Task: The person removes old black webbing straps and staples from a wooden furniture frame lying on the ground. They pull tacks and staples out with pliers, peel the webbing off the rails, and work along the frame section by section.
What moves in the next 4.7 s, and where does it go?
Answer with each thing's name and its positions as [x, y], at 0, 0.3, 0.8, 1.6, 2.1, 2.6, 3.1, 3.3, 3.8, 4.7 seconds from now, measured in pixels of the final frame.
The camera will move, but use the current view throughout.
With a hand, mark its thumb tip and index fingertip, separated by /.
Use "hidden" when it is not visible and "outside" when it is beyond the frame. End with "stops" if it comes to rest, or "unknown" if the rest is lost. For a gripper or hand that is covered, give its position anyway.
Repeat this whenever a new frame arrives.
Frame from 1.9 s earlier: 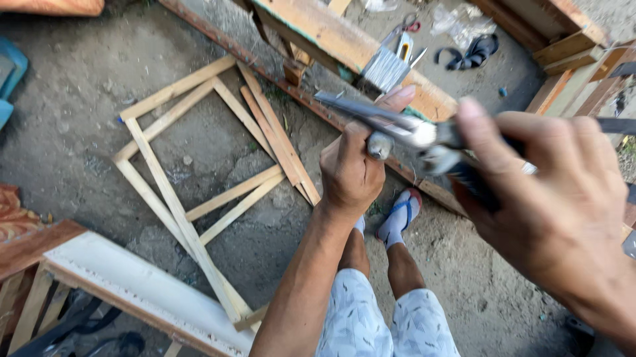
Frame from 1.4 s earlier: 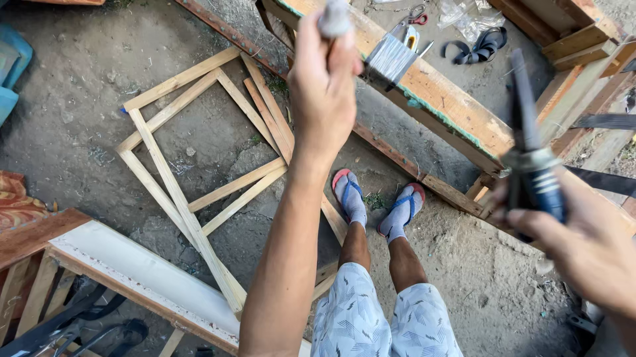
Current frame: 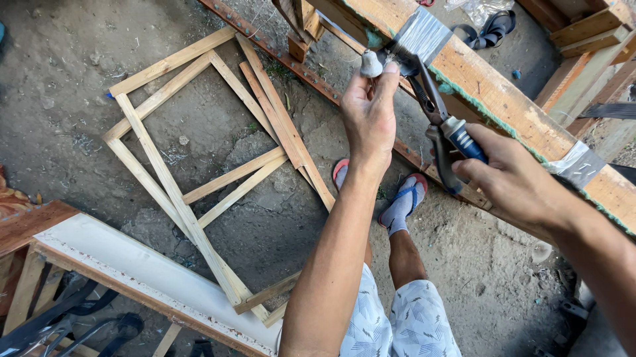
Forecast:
blue-handled long-nose pliers: [444, 124] [448, 119] [471, 112] [464, 101] [463, 92] [479, 89] [479, 71] [479, 66] [572, 78] [587, 104]
white-handled screwdriver: [372, 71] [371, 76] [427, 119] [437, 120] [418, 109] [432, 93] [452, 90] [440, 113] [431, 137] [486, 164]
black webbing strap: [422, 38] [422, 38] [422, 38] [420, 38] [419, 37] [419, 38] [418, 36] [419, 38] [489, 56] [475, 63]
left hand: [390, 67]/[394, 71] [391, 70]/[397, 71] [449, 92]/[453, 103] [451, 94]/[470, 85] [442, 92]/[446, 119] [477, 83]/[476, 96] [486, 69]/[478, 101] [470, 91]/[457, 136] [454, 120]/[448, 151] [516, 154]/[509, 177]
right hand: [461, 169]/[450, 153] [455, 159]/[453, 150] [501, 117]/[488, 123] [507, 118]/[479, 124] [500, 133]/[508, 85] [508, 109]/[497, 141] [529, 96]/[526, 45] [526, 73]/[531, 45] [592, 119]/[583, 107] [607, 129]/[627, 122]

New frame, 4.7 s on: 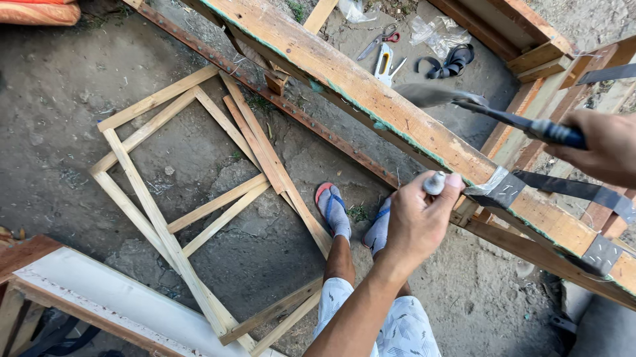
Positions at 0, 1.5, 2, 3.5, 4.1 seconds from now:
blue-handled long-nose pliers: [532, 127] [538, 86] [561, 55] [440, 123] [422, 102]
white-handled screwdriver: [433, 186] [491, 77] [481, 81] [417, 188] [375, 210]
black webbing strap: [427, 95] [396, 85] [384, 87] hidden hidden
left hand: [455, 178]/[455, 198] [499, 100]/[475, 111] [479, 104]/[477, 92] [424, 161]/[436, 159] [391, 198]/[410, 194]
right hand: [551, 149]/[568, 142] [567, 95]/[573, 67] [635, 14]/[612, 20] [534, 117]/[513, 152] [523, 67]/[484, 103]

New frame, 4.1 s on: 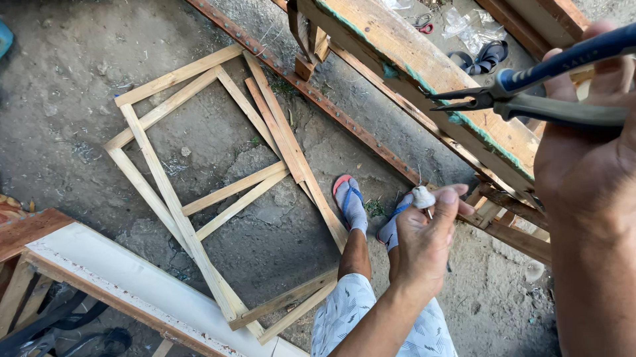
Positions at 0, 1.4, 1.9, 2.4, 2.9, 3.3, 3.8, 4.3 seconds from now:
blue-handled long-nose pliers: [507, 96] [484, 47] [480, 44] [476, 40] [500, 57] [497, 63] [512, 76] [523, 80]
white-handled screwdriver: [426, 206] [397, 168] [403, 170] [387, 150] [389, 126] [364, 120] [477, 6] [509, 5]
left hand: [448, 196]/[464, 192] [419, 152]/[424, 152] [411, 149]/[423, 152] [396, 130]/[410, 129] [401, 110]/[413, 104] [386, 100]/[392, 86] [526, 20]/[499, 17] [561, 22]/[525, 23]
right hand: outside/[585, 101] outside/[524, 21] unknown

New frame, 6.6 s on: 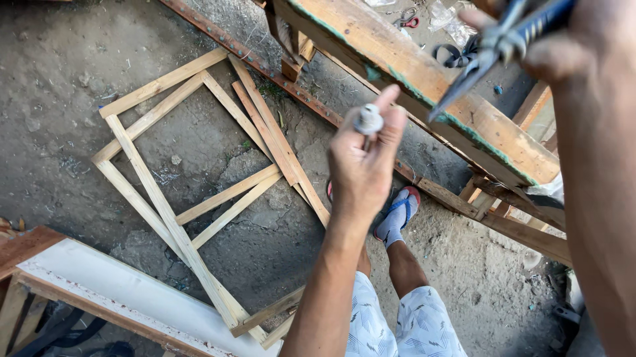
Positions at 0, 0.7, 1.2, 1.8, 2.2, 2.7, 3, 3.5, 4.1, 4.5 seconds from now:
blue-handled long-nose pliers: hidden [546, 180] [532, 223] [566, 256] [554, 240] [556, 240] [551, 238] [536, 242] [544, 240] [538, 228]
white-handled screwdriver: [368, 126] [477, 191] [475, 219] [461, 194] [467, 195] [496, 226] [510, 229] [503, 230] [517, 239] [470, 208]
left hand: [403, 114]/[398, 93] [510, 201]/[508, 189] [500, 232]/[492, 229] [488, 192]/[483, 191] [498, 195]/[493, 201] [514, 210]/[508, 215] [536, 216]/[530, 213] [534, 210]/[530, 214] [532, 219]/[537, 213] [499, 204]/[499, 205]

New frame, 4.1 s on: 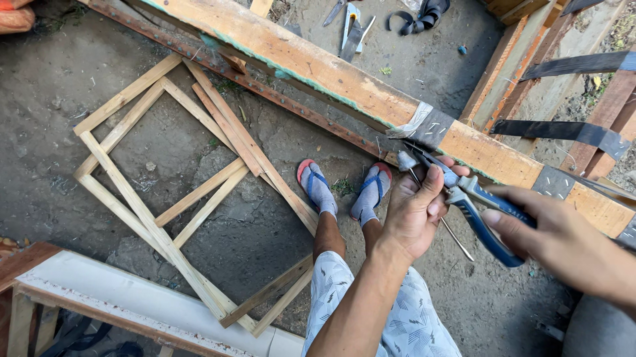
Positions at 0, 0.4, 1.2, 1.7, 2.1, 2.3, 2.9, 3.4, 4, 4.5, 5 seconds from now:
blue-handled long-nose pliers: [462, 191] [444, 179] [474, 166] [479, 162] [485, 144] [485, 137] [475, 139] [466, 134] [464, 120] stops
white-handled screwdriver: [425, 193] [385, 169] [427, 175] [429, 182] [433, 184] [378, 169] [388, 153] [346, 169] [379, 169] [366, 170] [375, 159]
black webbing strap with frayed gray end: [425, 126] [425, 126] [425, 126] [424, 125] [422, 126] [419, 126] [425, 121] [415, 123] [418, 123] [414, 120] [417, 114]
left hand: [433, 169]/[445, 163] [412, 160]/[418, 162] [458, 165]/[458, 166] [458, 171]/[460, 175] [462, 178]/[460, 179] [413, 156]/[402, 155] [396, 146]/[395, 132] [370, 156]/[362, 145] [392, 155]/[387, 135] [377, 152]/[374, 130] [387, 144]/[386, 121]
right hand: [480, 221]/[490, 209] [468, 209]/[471, 178] [482, 196]/[496, 181] [495, 186]/[508, 160] [509, 148]/[511, 161] [518, 160]/[540, 145] [502, 169]/[489, 118] [487, 154]/[487, 108] [514, 114]/[469, 91] [497, 126]/[471, 99] [481, 142]/[501, 149]

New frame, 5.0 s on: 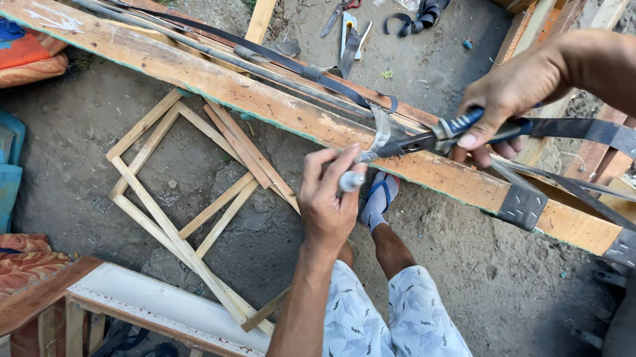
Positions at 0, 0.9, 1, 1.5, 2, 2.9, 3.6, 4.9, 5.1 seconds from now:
blue-handled long-nose pliers: [442, 136] [440, 135] [439, 136] [443, 141] [450, 145] [441, 162] [451, 161] [598, 130] [517, 195]
white-handled screwdriver: [349, 182] [336, 181] [326, 181] [330, 171] [320, 107] [312, 118] [310, 126] [319, 107] [319, 106]
black webbing strap with frayed gray end: [386, 137] [382, 140] [380, 141] [388, 141] [386, 137] [387, 142] [391, 134] [392, 122] [392, 122]
left hand: [361, 167]/[356, 146] [361, 167]/[348, 142] [351, 167]/[337, 142] [348, 153]/[336, 132] [359, 81]/[350, 79] [353, 92]/[342, 101] [355, 99]/[341, 106] [356, 86]/[344, 96] [351, 94]/[346, 91]
right hand: [461, 156]/[487, 160] [470, 121]/[451, 100] [470, 129]/[468, 111] [479, 157]/[463, 140] [466, 158]/[474, 179] [448, 163]/[463, 190] [467, 172]/[468, 181] [595, 175]/[589, 159] [495, 239]/[460, 180]

